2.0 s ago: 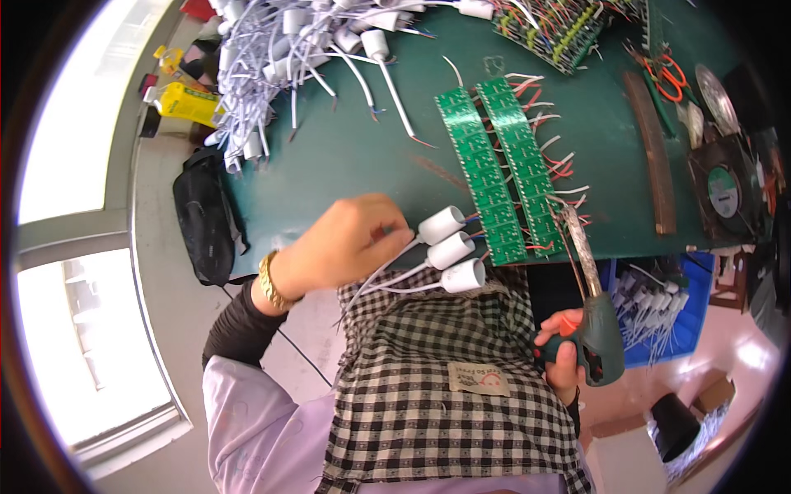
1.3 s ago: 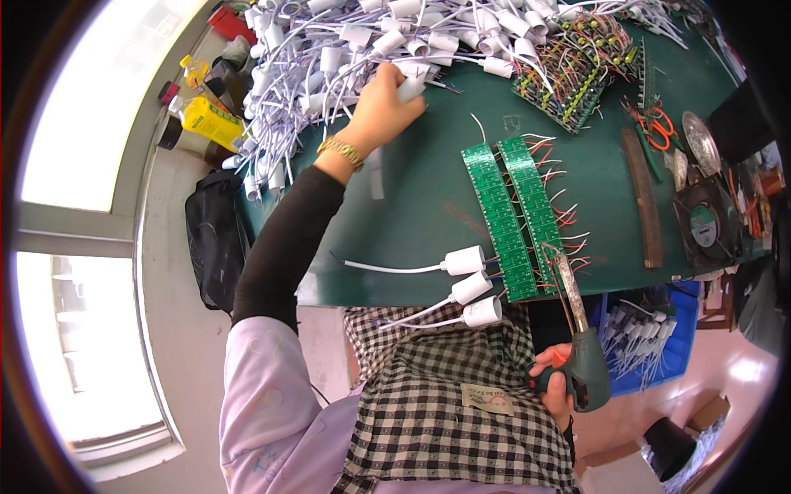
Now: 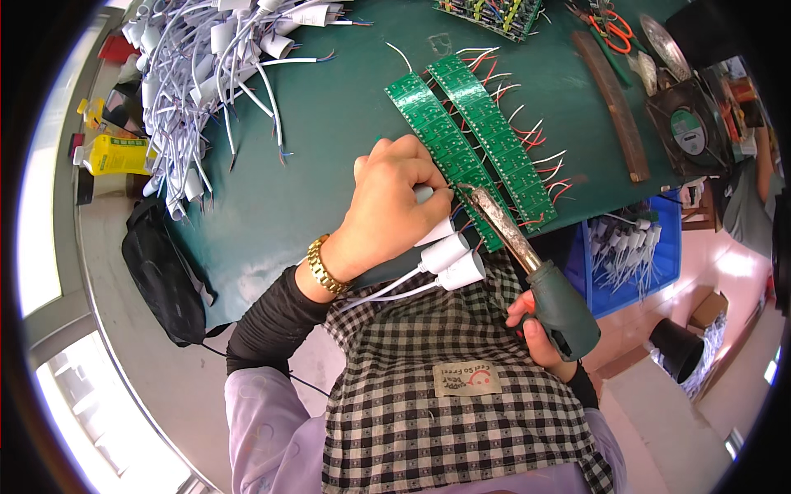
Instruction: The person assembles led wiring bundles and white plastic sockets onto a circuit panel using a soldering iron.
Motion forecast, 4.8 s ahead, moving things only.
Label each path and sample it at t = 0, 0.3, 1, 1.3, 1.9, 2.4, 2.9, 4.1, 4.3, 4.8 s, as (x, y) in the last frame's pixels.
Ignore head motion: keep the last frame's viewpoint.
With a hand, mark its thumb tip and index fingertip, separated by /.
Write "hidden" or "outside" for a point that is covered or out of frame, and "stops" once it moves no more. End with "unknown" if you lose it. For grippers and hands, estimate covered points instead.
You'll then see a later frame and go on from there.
green soldering gun: (556, 299) (558, 302) (558, 301) (569, 306) (562, 306) (589, 308) (588, 309) (576, 297) (564, 293) (585, 297)
left hand: (440, 195)/(431, 193) (443, 196)/(437, 193) (422, 203)/(425, 190) (421, 197)/(422, 185) (434, 195)/(428, 189) (436, 196)/(431, 191) (436, 194)/(431, 189) (429, 195)/(424, 190) stops
right hand: (520, 330)/(516, 294) (521, 326)/(516, 311) (520, 326)/(517, 309) (530, 326)/(526, 305) (526, 328)/(527, 301) (539, 334)/(542, 300) (549, 337)/(544, 297) (544, 336)/(539, 289) (531, 341)/(527, 295) (545, 331)/(543, 292)

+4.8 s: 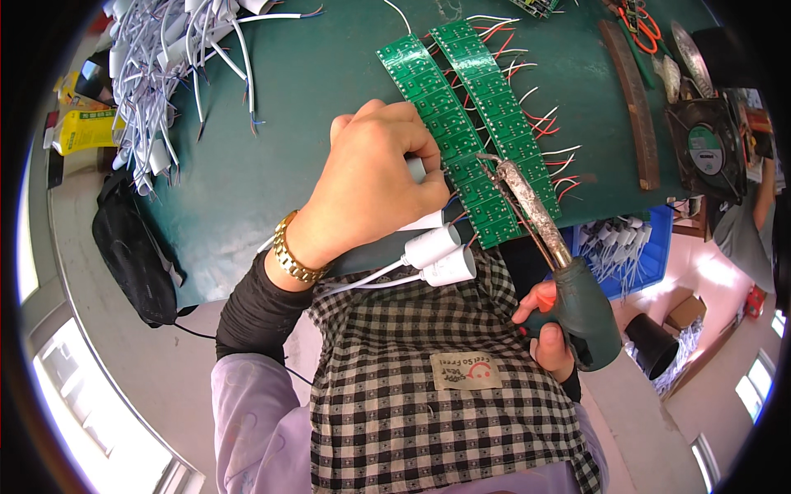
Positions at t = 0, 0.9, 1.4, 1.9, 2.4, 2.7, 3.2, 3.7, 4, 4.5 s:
green soldering gun: (581, 301) (586, 291) (574, 299) (566, 305) (563, 298) (558, 292) (554, 285) (567, 299) (571, 295) (565, 302)
white socket with cable: (415, 169) (415, 196) stops
white socket with cable: hidden (265, 3) (230, 34) (371, 127) (398, 146) (399, 152) (409, 149) (413, 148) stops
left hand: (423, 175)/(418, 169) (250, 3)/(218, 17) (248, 37)/(235, 18) (397, 122)/(392, 112) (414, 155)/(410, 144) (420, 164)/(412, 153) (425, 153)/(414, 144) stops
right hand: (537, 333)/(538, 291) (551, 315)/(554, 270) (537, 326)/(539, 280) (519, 324)/(525, 290) (520, 325)/(520, 281) (514, 320)/(516, 275) (516, 314)/(516, 278) (528, 320)/(533, 277) (520, 318)/(527, 281) (517, 316)/(523, 283)

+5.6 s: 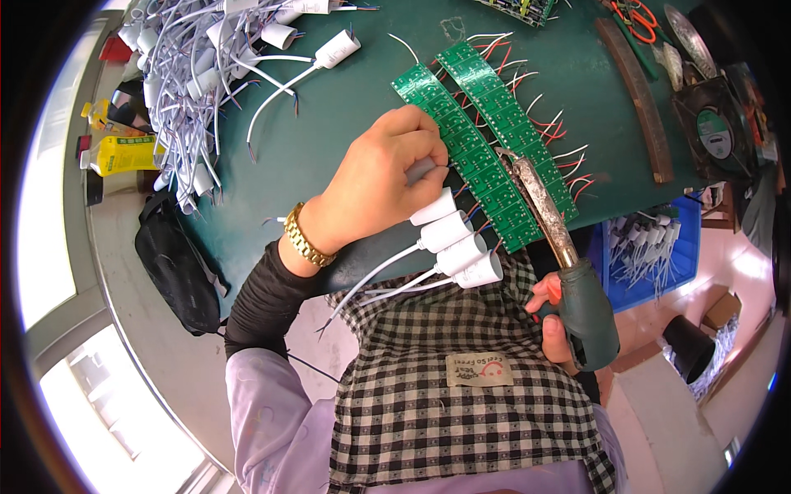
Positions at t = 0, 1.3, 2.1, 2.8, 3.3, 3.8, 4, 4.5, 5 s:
green soldering gun: (585, 304) (563, 300) (568, 303) (586, 307) (590, 301) (590, 306) (590, 305) (591, 296) (604, 296)
white socket with cable: (420, 169) (433, 165) (433, 167) (436, 167) (434, 165) (414, 172) (414, 172) (414, 172) (445, 183)
white socket with cable: (337, 48) (337, 48) (337, 48) (337, 48) (337, 48) (341, 31) (342, 26) (364, 150) (389, 177)
left hand: (433, 170)/(441, 159) (440, 171)/(437, 162) (439, 172)/(435, 165) (442, 173)/(437, 167) (440, 172)/(435, 166) (391, 69)/(379, 30) (372, 49)/(362, 28) (386, 164)/(377, 127) (410, 215)/(413, 167)
right hand: (536, 313)/(547, 282) (524, 314)/(532, 289) (533, 314)/(538, 286) (541, 323)/(549, 279) (546, 321)/(553, 280) (546, 326)/(552, 286) (544, 324)/(550, 285) (549, 320)/(552, 275) (568, 316)/(570, 273)

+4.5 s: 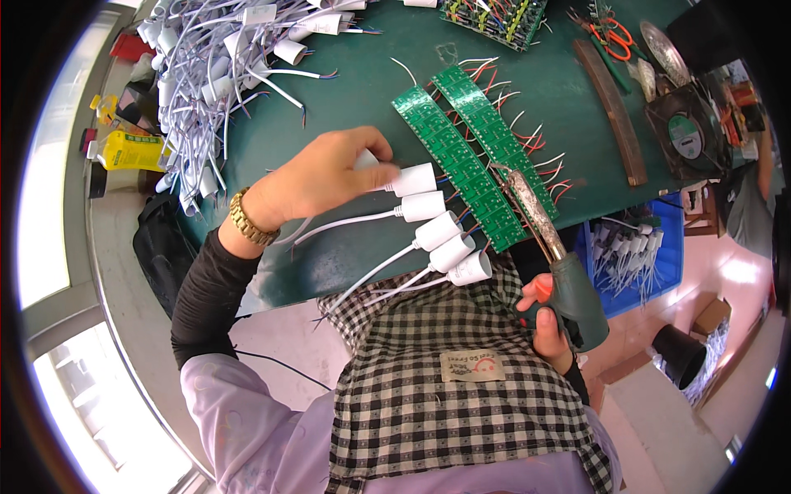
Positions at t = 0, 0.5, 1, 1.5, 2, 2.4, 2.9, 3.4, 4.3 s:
green soldering gun: (576, 293) (588, 291) (598, 285) (597, 281) (596, 283) (601, 251) (591, 249) (594, 250) (678, 190)
white socket with cable: (413, 180) (440, 187) (468, 203) stops
white socket with cable: (366, 161) (390, 185) (352, 289) (353, 152) (419, 177) (417, 182) (414, 184) (414, 182) (415, 177)
left hand: (387, 173)/(378, 140) (409, 217)/(411, 176) (372, 291)/(360, 266) (352, 125)/(360, 137) (428, 180)/(429, 173) (425, 184)/(422, 180) stops
right hand: (537, 317)/(538, 276) (555, 312)/(556, 273) (566, 303)/(566, 268) (561, 303)/(561, 262) (561, 302)/(562, 263) (553, 292)/(553, 243) (562, 278)/(555, 253) (556, 279)/(555, 251) (650, 239)/(635, 181)

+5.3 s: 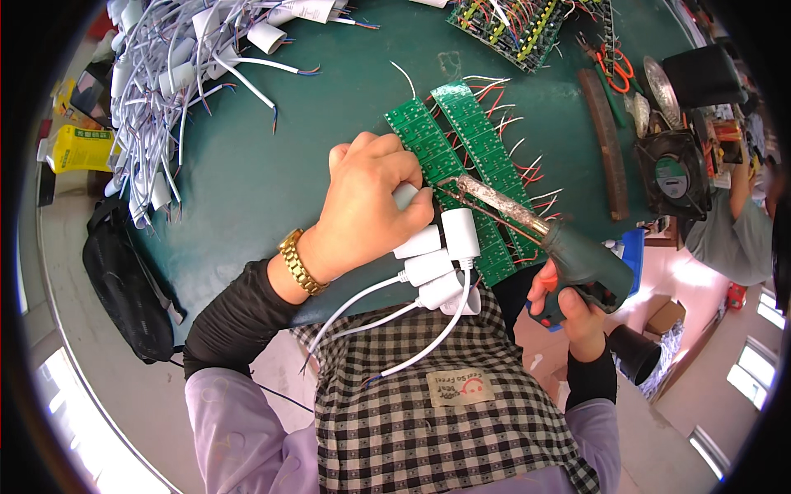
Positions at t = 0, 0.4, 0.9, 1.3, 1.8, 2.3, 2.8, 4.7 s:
green soldering gun: (581, 257) (578, 253) (578, 245) (601, 251) (602, 252) (574, 262) (581, 258) (576, 252)
right hand: (562, 295)/(543, 273) (564, 288)/(548, 276) (568, 276)/(553, 251) (593, 288)/(565, 263) (596, 288)/(561, 259) (566, 300)/(536, 274) (574, 291)/(543, 267) (566, 289)/(547, 276)

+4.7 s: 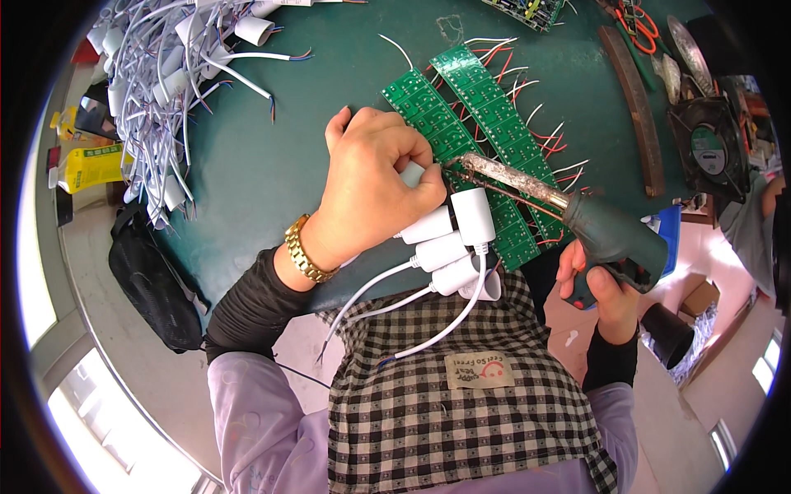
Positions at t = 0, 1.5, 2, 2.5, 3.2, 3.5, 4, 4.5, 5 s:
green soldering gun: (606, 232) (676, 179) (674, 180) (670, 176) (675, 184) (673, 192) (676, 192) (673, 205) (671, 211)
white socket with cable: (413, 175) (416, 172) (412, 194) (402, 208) stops
white socket with cable: hidden hidden hidden (260, 68) (324, 144) (338, 156) (350, 175) (357, 176) (371, 161)
left hand: (426, 170)/(414, 170) (428, 168)/(420, 161) (396, 238)/(408, 176) (257, 74)/(253, 63) (281, 144)/(276, 119) (351, 166)/(358, 140) (362, 170)/(366, 159) (363, 178)/(361, 165) (387, 163)/(387, 150)
right hand: (592, 275)/(574, 257) (677, 203)/(638, 161) (676, 208)/(636, 162) (674, 210)/(637, 163) (669, 211)/(638, 167) (664, 222)/(635, 172) (664, 228)/(634, 175) (662, 248)/(633, 190) (654, 254)/(626, 191)

